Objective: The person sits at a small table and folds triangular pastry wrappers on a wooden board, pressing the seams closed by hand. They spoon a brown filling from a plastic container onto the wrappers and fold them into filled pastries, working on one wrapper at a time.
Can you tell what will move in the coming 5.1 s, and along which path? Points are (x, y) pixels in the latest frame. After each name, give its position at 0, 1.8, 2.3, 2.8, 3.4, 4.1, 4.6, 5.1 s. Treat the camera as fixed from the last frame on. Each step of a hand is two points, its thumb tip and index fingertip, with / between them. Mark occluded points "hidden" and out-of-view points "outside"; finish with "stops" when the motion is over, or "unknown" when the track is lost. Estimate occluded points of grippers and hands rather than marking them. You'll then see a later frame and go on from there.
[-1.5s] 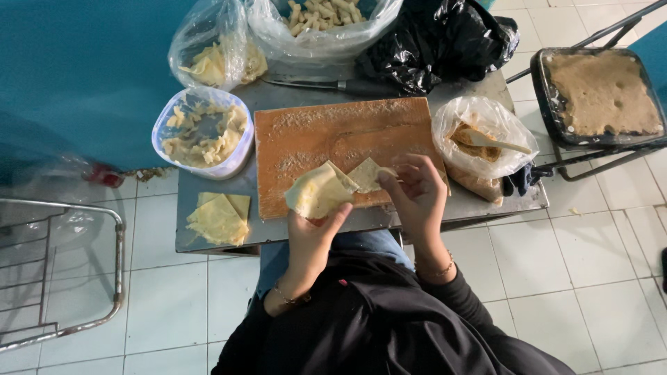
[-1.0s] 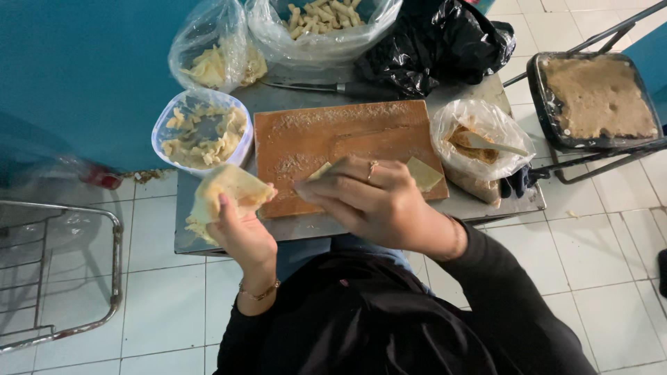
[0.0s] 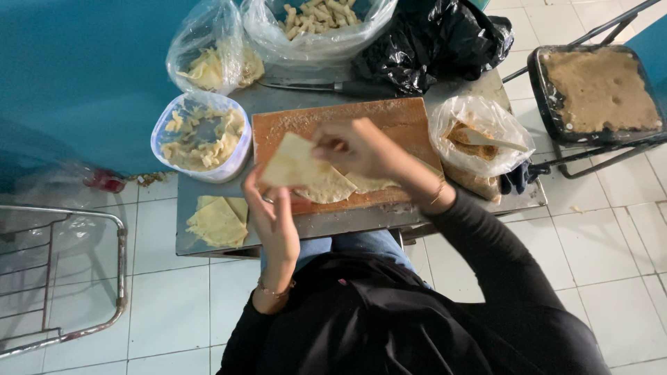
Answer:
triangular pastry wrapper: (292, 164) (385, 126) stops
left hand: (281, 191)/(266, 170) (260, 331)/(259, 329) (260, 347)/(260, 346) (261, 345)/(260, 344) (262, 352)/(262, 350) (236, 346)/(240, 344) (215, 218)/(197, 196) (218, 213)/(204, 212)
right hand: (320, 153)/(319, 146) (453, 141)/(456, 118) (443, 141)/(444, 119) (432, 143)/(432, 122) (436, 144)/(435, 122) (435, 163)/(433, 143) (375, 187)/(369, 169) (367, 199)/(362, 184)

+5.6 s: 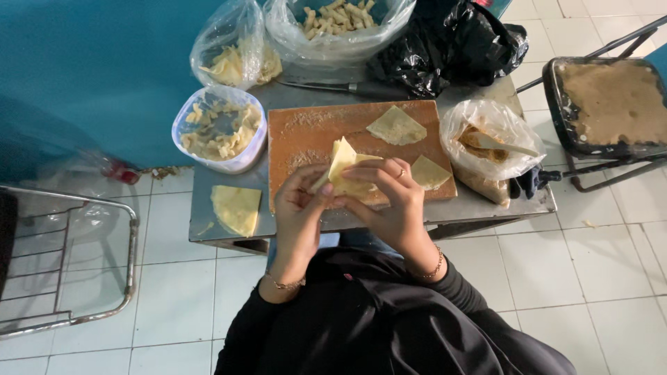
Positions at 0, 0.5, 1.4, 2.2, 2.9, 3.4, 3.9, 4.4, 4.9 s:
triangular pastry wrapper: hidden hidden (363, 172) (404, 104) (350, 128) (355, 130) stops
small stack of pastry wrappers: (342, 167) (333, 177) (319, 184) (296, 184) (295, 182) (312, 178) (305, 181) (312, 185) (269, 191)
left hand: (328, 187)/(327, 170) (332, 202)/(333, 183) (291, 191)/(290, 186) (264, 187)/(265, 183) (267, 188)/(266, 183) (301, 192)/(300, 182) (312, 197)/(298, 179) (321, 193)/(299, 168) (264, 191)/(254, 173)
right hand: (339, 200)/(349, 174) (340, 202)/(347, 177) (387, 173)/(370, 160) (403, 113)/(403, 103) (357, 140)/(349, 134) (321, 202)/(322, 176) (330, 188)/(324, 177) (330, 187)/(322, 175) (361, 103)/(356, 103)

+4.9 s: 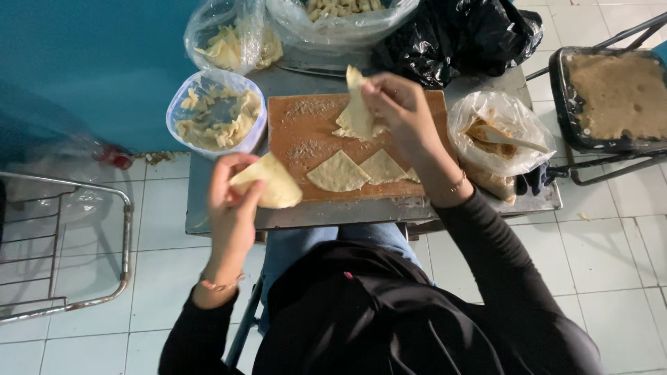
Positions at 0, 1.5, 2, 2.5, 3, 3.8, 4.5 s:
triangular pastry wrapper: (357, 102) (301, 131) stops
small stack of pastry wrappers: (269, 182) hidden hidden hidden (233, 201) stops
left hand: (262, 181)/(253, 162) (249, 178)/(236, 146) (249, 180)/(237, 145) (253, 179)/(238, 147) (315, 169)/(309, 141) (314, 166)/(307, 139) (314, 163)/(307, 140)
right hand: (365, 91)/(359, 91) (192, 114)/(195, 95) (191, 111)/(194, 90) (247, 74)/(243, 62) (322, 109)/(323, 98) (314, 150)/(308, 123) (316, 139)/(305, 117)

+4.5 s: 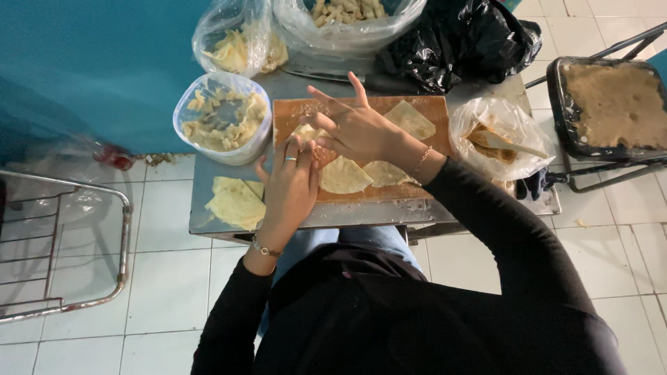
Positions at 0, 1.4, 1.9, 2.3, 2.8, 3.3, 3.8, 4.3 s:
left hand: (316, 166)/(310, 143) (355, 160)/(354, 134) (358, 160)/(355, 133) (308, 167)/(303, 153) (308, 166)/(304, 152) (309, 162)/(305, 154) (307, 165)/(303, 150) (312, 157)/(303, 152)
right hand: (318, 142)/(308, 120) (376, 131)/(372, 116) (376, 135)/(370, 114) (322, 152)/(308, 124) (315, 168)/(309, 136) (322, 145)/(324, 119) (314, 170)/(316, 138) (373, 104)/(380, 93)

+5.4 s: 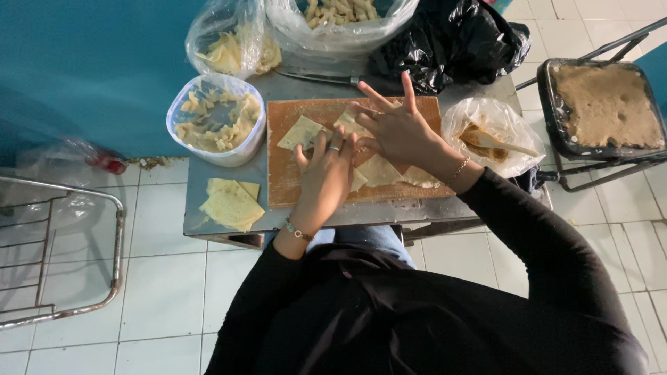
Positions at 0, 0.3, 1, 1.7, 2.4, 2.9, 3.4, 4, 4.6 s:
left hand: (348, 161)/(352, 135) (350, 159)/(353, 133) (352, 153)/(352, 148) (380, 146)/(384, 122) (381, 145)/(385, 121) (376, 145)/(384, 123) (376, 151)/(378, 143) (379, 150)/(386, 122) (347, 156)/(350, 132)
right hand: (355, 142)/(355, 114) (376, 141)/(365, 107) (409, 115)/(414, 91) (403, 134)/(402, 106) (406, 117)/(398, 87) (393, 129)/(394, 93) (400, 127)/(388, 106) (399, 139)/(395, 109) (360, 147)/(349, 125)

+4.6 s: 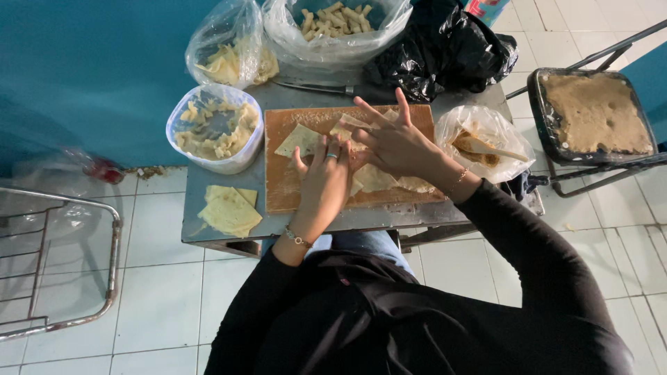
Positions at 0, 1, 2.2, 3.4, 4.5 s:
left hand: (344, 163)/(346, 140) (348, 174)/(349, 151) (369, 213)/(370, 188) (391, 204)/(387, 177) (406, 216)/(414, 184)
right hand: (356, 155)/(345, 134) (389, 145)/(402, 103) (387, 211)/(375, 175) (453, 169)/(453, 168) (414, 209)/(417, 166)

